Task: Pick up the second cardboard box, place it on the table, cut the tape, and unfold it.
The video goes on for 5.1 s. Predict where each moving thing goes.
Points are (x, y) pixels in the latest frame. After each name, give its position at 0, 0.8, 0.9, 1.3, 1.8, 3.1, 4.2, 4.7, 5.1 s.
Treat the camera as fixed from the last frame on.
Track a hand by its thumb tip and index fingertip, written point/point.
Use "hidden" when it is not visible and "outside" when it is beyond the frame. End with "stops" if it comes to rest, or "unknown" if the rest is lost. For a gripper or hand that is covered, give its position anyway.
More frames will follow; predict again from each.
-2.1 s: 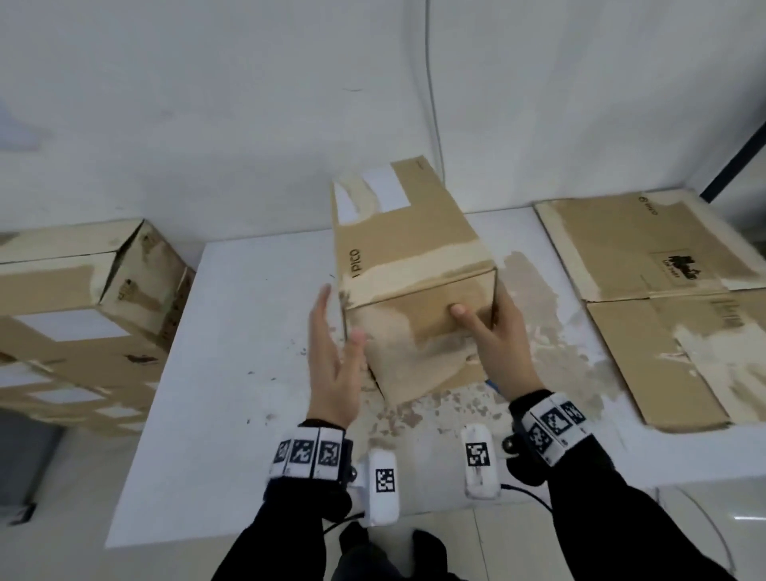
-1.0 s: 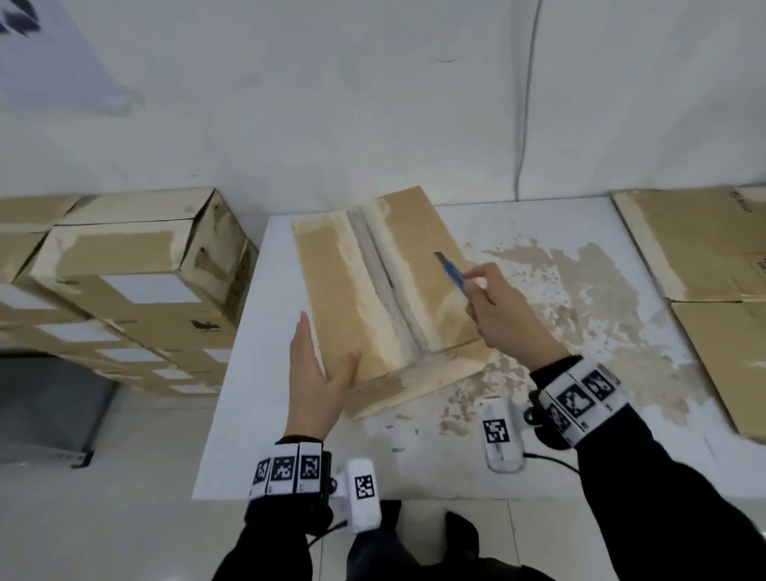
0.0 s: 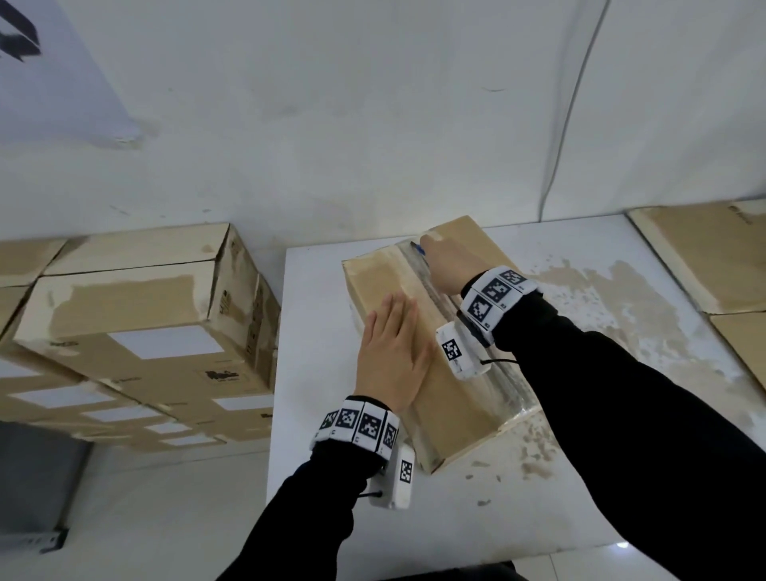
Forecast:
cardboard box with white labels: (433, 335) (460, 333) (460, 336) (468, 339) (469, 338) (498, 339) (495, 376) (502, 383) (517, 384)
blue utility knife: (419, 249) (553, 422) (558, 429) (562, 437) (556, 433) (628, 430) (634, 431) (636, 439) (659, 478)
left hand: (433, 339)/(414, 295) (428, 333)/(411, 297) (440, 337)/(434, 313) (511, 390)/(496, 377) (522, 375)/(494, 373) (536, 355)/(525, 375) (573, 428)/(562, 399) (564, 475)/(548, 400) (575, 477)/(567, 404)
right hand: (436, 254)/(429, 251) (586, 441)/(559, 429) (583, 448)/(554, 433) (583, 454)/(556, 417) (580, 455)/(552, 418) (644, 449)/(607, 414) (653, 441)/(630, 426) (658, 441)/(625, 429) (671, 463)/(640, 462)

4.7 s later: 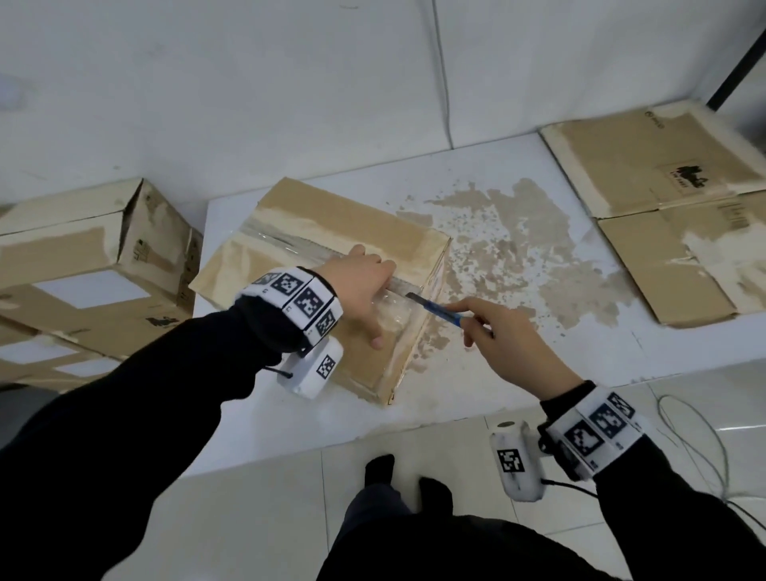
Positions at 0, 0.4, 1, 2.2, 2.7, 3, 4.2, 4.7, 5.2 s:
cardboard box with white labels: (329, 278) (335, 275) (348, 265) (355, 268) (350, 275) (328, 289) (329, 272) (332, 226) (285, 258)
blue utility knife: (440, 313) (447, 339) (468, 312) (544, 320) (546, 334) stops
left hand: (383, 348)/(380, 292) (387, 348)/(386, 291) (400, 264)/(389, 284) (401, 248)/(381, 272) (319, 280)/(313, 298) (290, 376)/(304, 314) (251, 341)/(247, 252) (242, 246)/(225, 180) (322, 229)/(325, 167)
right hand: (464, 314)/(442, 308) (464, 327)/(442, 331) (478, 317)/(461, 303) (554, 354)/(551, 338) (432, 269)/(431, 233) (439, 244)/(448, 211) (400, 297)/(449, 293) (429, 301)/(472, 254) (340, 368)/(360, 345)

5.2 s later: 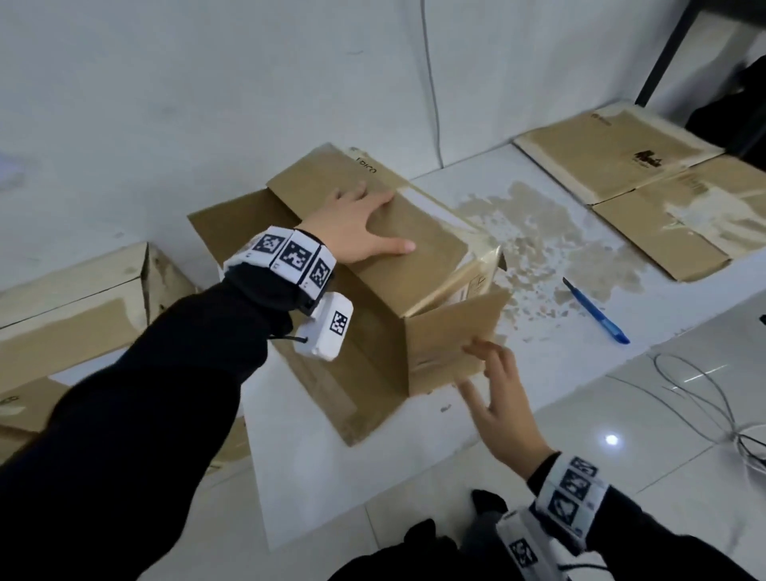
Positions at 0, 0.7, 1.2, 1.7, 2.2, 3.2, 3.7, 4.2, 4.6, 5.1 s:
cardboard box with white labels: (371, 281) (404, 268) (404, 280) (422, 294) (389, 316) (400, 272) (389, 299) (385, 296) (383, 301) (398, 313)
left hand: (412, 244)/(389, 190) (410, 252)/(387, 123) (491, 236)/(439, 232) (517, 264)/(424, 233) (521, 322)/(461, 254) (469, 282)/(423, 252) (446, 335)/(425, 306) (365, 286)/(352, 270) (375, 279)/(357, 259) (314, 325)/(296, 348)
right hand: (455, 375)/(459, 351) (469, 206)/(460, 184) (443, 221)/(417, 242) (559, 305)/(563, 300) (432, 239)/(435, 206) (495, 297)/(486, 279) (441, 329)/(431, 303) (407, 273)/(404, 254) (374, 279)/(369, 261) (470, 268)/(479, 264)

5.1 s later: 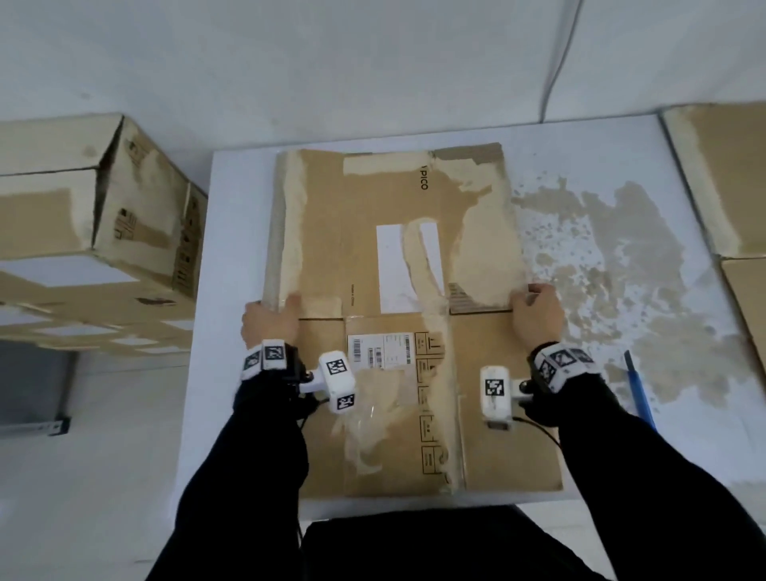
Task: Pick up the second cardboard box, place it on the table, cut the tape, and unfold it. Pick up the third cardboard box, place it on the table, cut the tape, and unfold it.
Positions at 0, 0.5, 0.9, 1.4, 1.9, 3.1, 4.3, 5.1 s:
cardboard box with white labels: (401, 314) (510, 285) outside outside outside hidden hidden hidden
left hand: (297, 294)/(271, 311) (369, 245)/(356, 263) (695, 213)/(694, 225) (721, 242)/(691, 235) (754, 276)/(729, 250) outside outside outside
right hand: (514, 291)/(529, 286) (682, 246)/(688, 230) outside outside outside (390, 549)/(397, 559) (123, 368)/(137, 368) (95, 172)/(123, 183)

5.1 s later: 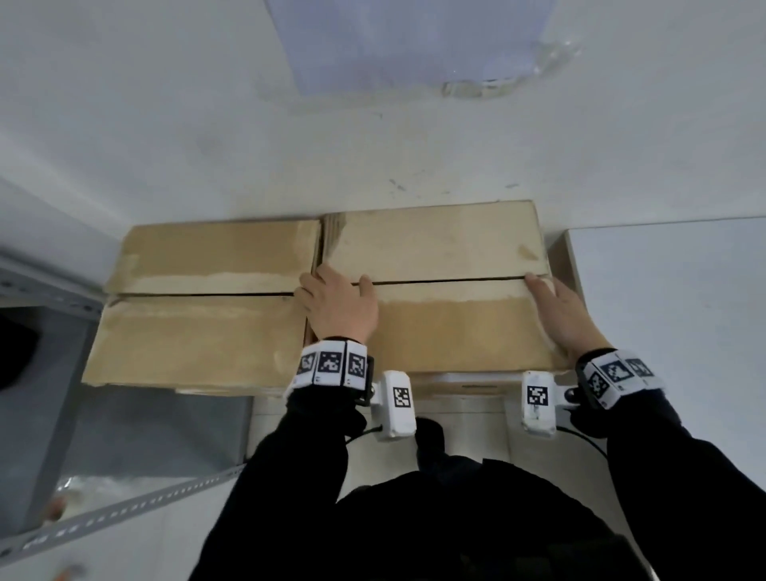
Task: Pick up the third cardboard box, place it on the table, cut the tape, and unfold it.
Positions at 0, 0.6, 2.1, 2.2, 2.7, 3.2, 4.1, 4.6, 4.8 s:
cardboard box with pale torn flaps: (440, 285) (446, 284) outside outside outside outside outside outside outside
left hand: (362, 279)/(327, 275) (361, 265)/(337, 261) outside outside outside outside outside outside outside
right hand: (532, 271)/(522, 275) (548, 262)/(531, 271) outside outside outside outside outside outside outside

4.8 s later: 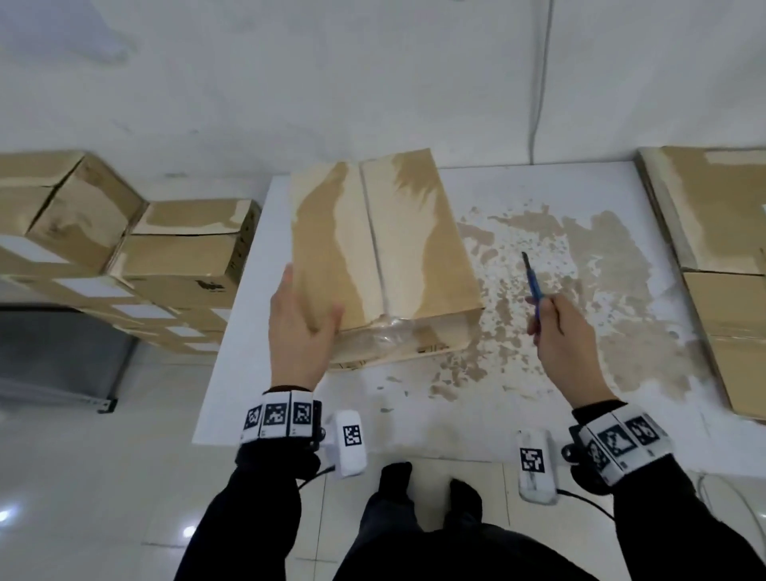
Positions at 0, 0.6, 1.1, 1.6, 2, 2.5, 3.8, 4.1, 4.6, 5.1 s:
blue utility knife: (533, 285) (363, 188) (330, 164) (328, 163) (317, 164) (339, 207) (388, 328) (385, 321) (374, 319) (389, 329)
cardboard box with pale torn flaps: (383, 252) (361, 254) (356, 252) (352, 251) (347, 252) (357, 252) (369, 254) stops
left hand: (339, 294)/(290, 262) (349, 276)/(335, 223) (344, 273)/(334, 219) (342, 269)/(330, 217) (345, 268)/(330, 217) (351, 267)/(325, 213) (368, 296)/(383, 287) (374, 301)/(385, 294) (377, 294)/(378, 284) (377, 291)/(383, 282)
right hand: (540, 295)/(523, 303) (398, 201)/(389, 201) (373, 173)/(368, 171) (369, 169)/(369, 169) (366, 168)/(359, 181) (383, 210)/(378, 214) (416, 341)/(402, 322) (413, 334)/(400, 316) (411, 329)/(396, 313) (421, 346)/(408, 327)

